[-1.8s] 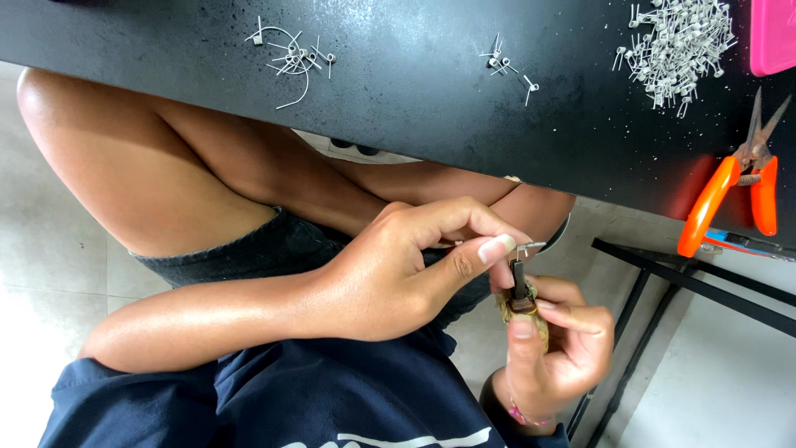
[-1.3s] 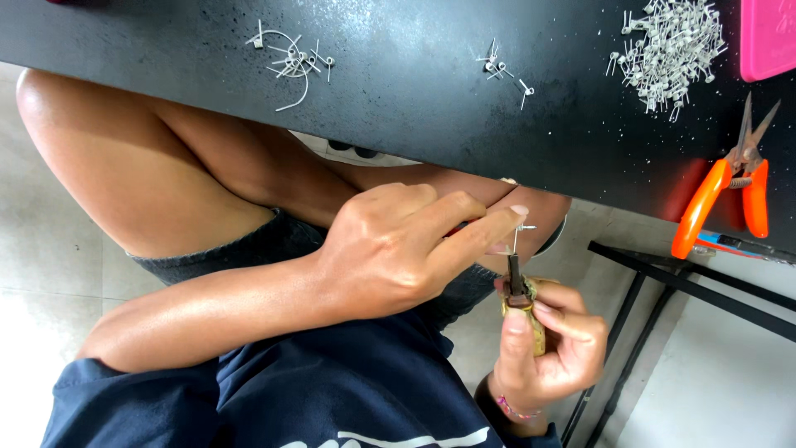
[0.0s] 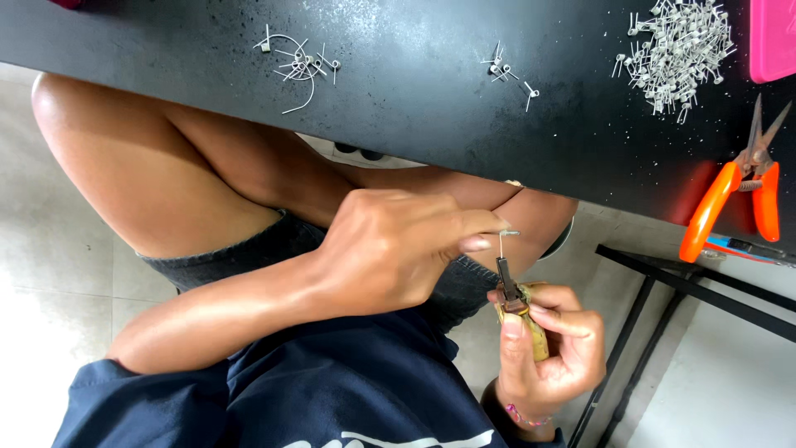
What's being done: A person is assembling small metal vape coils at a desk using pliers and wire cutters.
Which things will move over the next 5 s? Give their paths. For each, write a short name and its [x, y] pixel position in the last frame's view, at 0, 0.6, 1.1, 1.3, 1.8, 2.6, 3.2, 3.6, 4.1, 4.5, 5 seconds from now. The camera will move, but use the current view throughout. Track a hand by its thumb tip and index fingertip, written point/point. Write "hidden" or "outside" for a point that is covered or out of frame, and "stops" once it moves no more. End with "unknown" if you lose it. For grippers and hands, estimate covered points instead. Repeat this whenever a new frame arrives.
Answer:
pliers with yellow taped handles: [516, 307] [523, 305] [518, 310] [520, 301] [520, 301] [517, 296] [517, 290] [522, 297] [521, 302] [528, 311] [530, 318]
red and black coil rod tool: [479, 234] [491, 259] [468, 265] [478, 255] [482, 258] [465, 249] [474, 245] [478, 245] [461, 247] [470, 245] [480, 258]
small metal coil: [504, 234] [521, 255] [520, 263] [507, 254] [513, 255] [510, 249] [508, 240] [522, 249] [515, 248] [522, 255] [526, 260]
left hand: [467, 231]/[504, 226] [498, 260]/[506, 246] [495, 272]/[516, 244] [476, 261]/[504, 243] [494, 264]/[499, 253] [490, 252]/[496, 233] [489, 232]/[511, 252] [501, 253]/[513, 235] [498, 243]/[515, 221] [514, 256]/[510, 252] [503, 255]/[517, 256]
right hand: [513, 319]/[538, 319] [521, 318]/[551, 318] [518, 326]/[545, 323] [517, 317]/[547, 315] [521, 314]/[544, 307] [517, 309]/[539, 304] [515, 304]/[541, 303] [523, 312]/[546, 307] [518, 314]/[542, 311] [531, 324]/[553, 325] [537, 326]/[553, 326]

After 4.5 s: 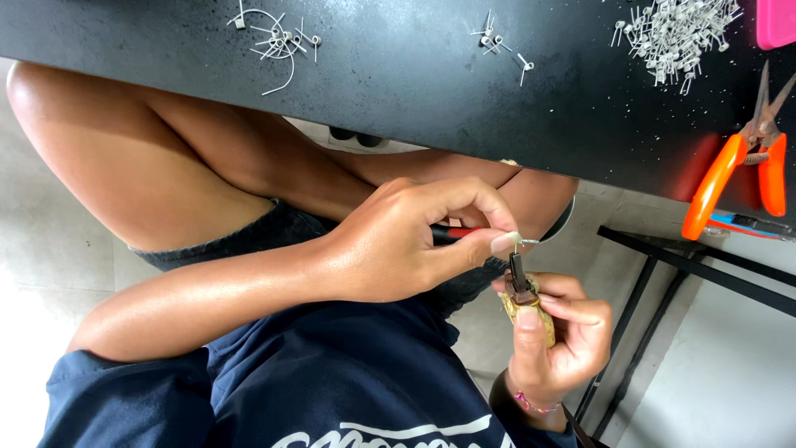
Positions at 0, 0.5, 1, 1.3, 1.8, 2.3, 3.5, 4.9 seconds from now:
pliers with yellow taped handles: [525, 299] [527, 305] [540, 318] [542, 319] [545, 341] [512, 363] [525, 328] [501, 327]
red and black coil rod tool: [463, 233] [473, 246] [461, 278] [463, 282] [447, 319] [473, 371] [439, 300] [445, 265]
small metal coil: [517, 241] [521, 247] [521, 295] [515, 298] [508, 351] [470, 361] [487, 321] [524, 271]
left hand: [508, 243]/[504, 239] [497, 242]/[512, 244] [497, 299]/[505, 281] [492, 306]/[507, 286] [488, 352]/[498, 331] [462, 351]/[465, 349] [467, 326]/[485, 304] [502, 274]/[483, 279]
right hand: [528, 312]/[550, 312] [533, 314]/[550, 313] [560, 334]/[564, 313] [558, 329]/[564, 313] [558, 359]/[564, 331] [515, 374]/[510, 343] [518, 353]/[526, 323] [507, 349]/[538, 338]

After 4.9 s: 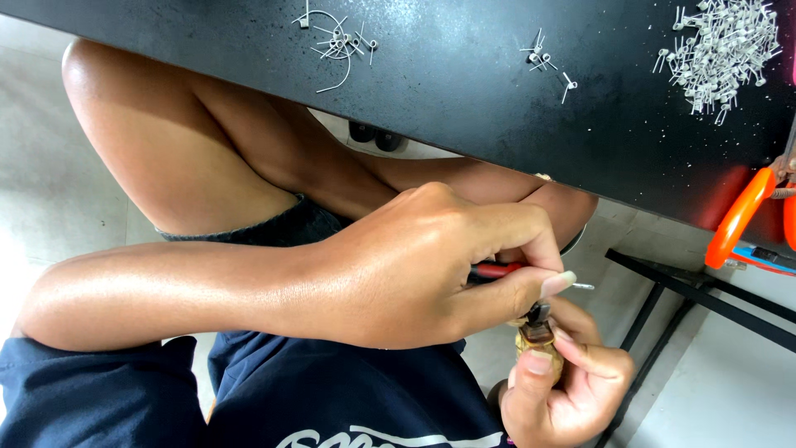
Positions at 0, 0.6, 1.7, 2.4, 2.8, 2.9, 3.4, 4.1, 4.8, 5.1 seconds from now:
pliers with yellow taped handles: [537, 337] [544, 337] [450, 271] [473, 315] [473, 315] [473, 315] [473, 315] [447, 275] [552, 303] [550, 299]
red and black coil rod tool: [498, 270] [503, 275] hidden [436, 210] [466, 241] [474, 265] [487, 296] [472, 241] [486, 241] [477, 238]
small metal coil: [571, 85] [571, 85] hidden [568, 73] [540, 250] [547, 264] [548, 289] [528, 248] [546, 238] [542, 231]
left hand: [557, 283]/[534, 287] [565, 286]/[547, 292] [763, 70]/outside [492, 217]/[473, 209] [514, 240]/[528, 213] [520, 265]/[541, 245] [529, 306]/[555, 291] [532, 250]/[521, 263] [547, 244]/[534, 256] [541, 239]/[533, 239]
right hand: [540, 360]/[568, 352] [547, 356]/[573, 351] [435, 279]/[446, 277] [593, 77]/[586, 72] [551, 246]/[548, 238] [559, 275]/[555, 262] [564, 295]/[554, 287] [445, 274]/[455, 256] [555, 321]/[567, 306] [554, 315]/[569, 309]

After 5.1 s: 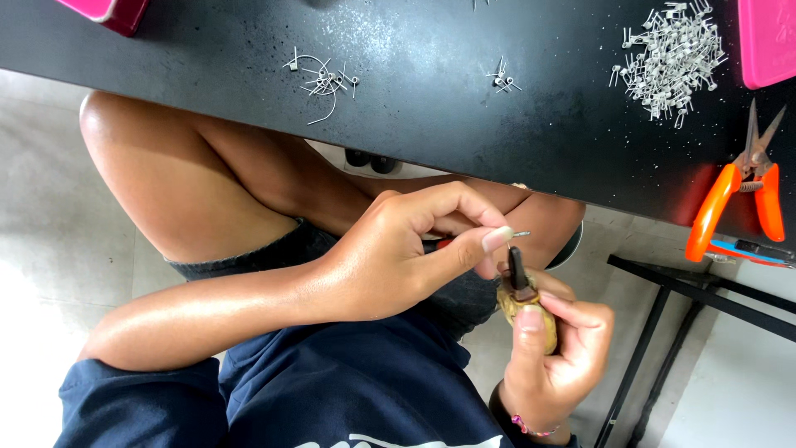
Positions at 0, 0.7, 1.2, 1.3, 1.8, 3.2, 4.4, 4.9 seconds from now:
pliers with yellow taped handles: [524, 297] [506, 294] [514, 305] [518, 298] [520, 299] [525, 301] [525, 308] [530, 312]
red and black coil rod tool: [448, 244] [458, 231] [452, 250] [453, 246] [468, 254] [488, 233] [483, 237] [469, 266]
small metal coil: [510, 235] [491, 225] [507, 247] [511, 241] [516, 248] [519, 231] [512, 237] [524, 269]
left hand: [501, 240]/[498, 242] [465, 231]/[501, 215] [494, 243]/[487, 259] [494, 245]/[494, 256] [496, 249]/[504, 256] [487, 224]/[520, 213] [471, 222]/[508, 227] [500, 272]/[512, 252]
right hand: [530, 313]/[546, 308] [509, 310]/[528, 307] [525, 317]/[540, 306] [527, 316]/[542, 306] [526, 316]/[544, 310] [524, 316]/[550, 317] [522, 321]/[546, 324] [529, 325]/[555, 322]

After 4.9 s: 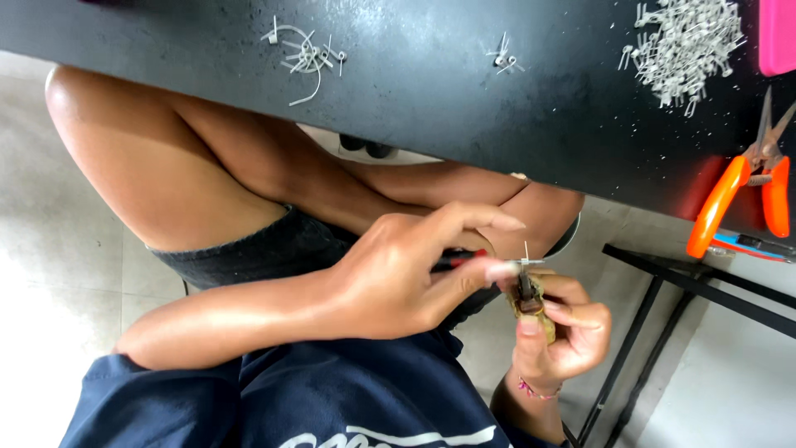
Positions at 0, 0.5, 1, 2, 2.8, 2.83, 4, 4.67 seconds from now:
pliers with yellow taped handles: [530, 306] [529, 308] [527, 297] [525, 290] [521, 285] [522, 285] [526, 295] [530, 305]
red and black coil rod tool: [468, 259] [481, 260] [472, 249] [472, 240] [464, 235] [459, 237] [484, 239] [473, 239]
small metal coil: [525, 261] [527, 260] [519, 247] [518, 240] [515, 235] [518, 235] [527, 245] [526, 251]
left hand: [501, 266]/[514, 244] [503, 268]/[526, 242] [495, 252]/[504, 229] [496, 248]/[505, 218] [494, 238]/[503, 233] [494, 241]/[498, 227] [500, 240]/[520, 233] [516, 245]/[516, 244]
right hand: [527, 319]/[554, 315] [527, 320]/[556, 317] [526, 311]/[548, 306] [523, 304]/[546, 301] [521, 301]/[543, 298] [522, 300]/[544, 299] [524, 308]/[547, 306] [533, 316]/[552, 319]

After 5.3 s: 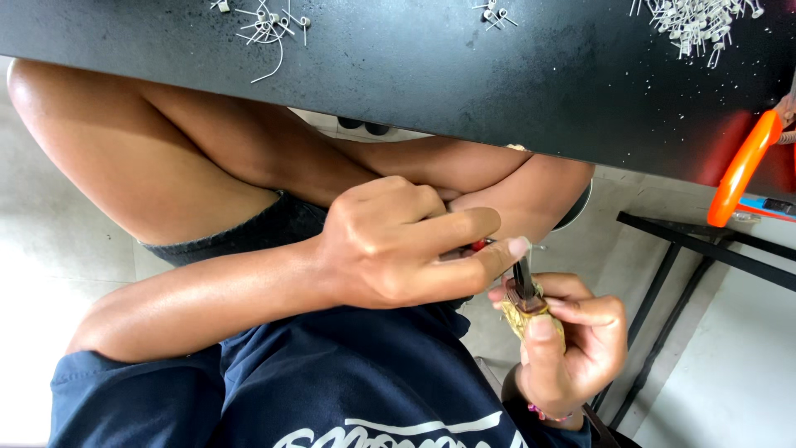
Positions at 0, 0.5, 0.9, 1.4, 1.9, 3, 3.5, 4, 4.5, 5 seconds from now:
pliers with yellow taped handles: [531, 307] [539, 319] [543, 322] [534, 353] [513, 351] [528, 316] [528, 341] [531, 335] [524, 332] [518, 335]
red and black coil rod tool: [479, 245] [460, 283] [457, 294] [486, 344] [484, 351] [448, 305] [426, 311] [454, 278] stops
small metal coil: [526, 246] [522, 296] [517, 303] [499, 352] [481, 341] [492, 324] [504, 341] [541, 291] [541, 288] [543, 283]
left hand: [499, 236]/[506, 245] [503, 313]/[513, 291] [506, 319]/[521, 295] [485, 344]/[496, 335] [472, 332]/[476, 333] [476, 321]/[494, 291] [490, 347]/[481, 341] [504, 290]/[506, 299] [515, 287]/[499, 291] [517, 284]/[502, 287]
right hand: [542, 321]/[560, 316] [565, 332]/[567, 313] [567, 339]/[570, 317] [548, 377]/[560, 344] [518, 372]/[530, 357] [528, 339]/[546, 322] [535, 362]/[547, 338] [533, 353]/[559, 343] stops

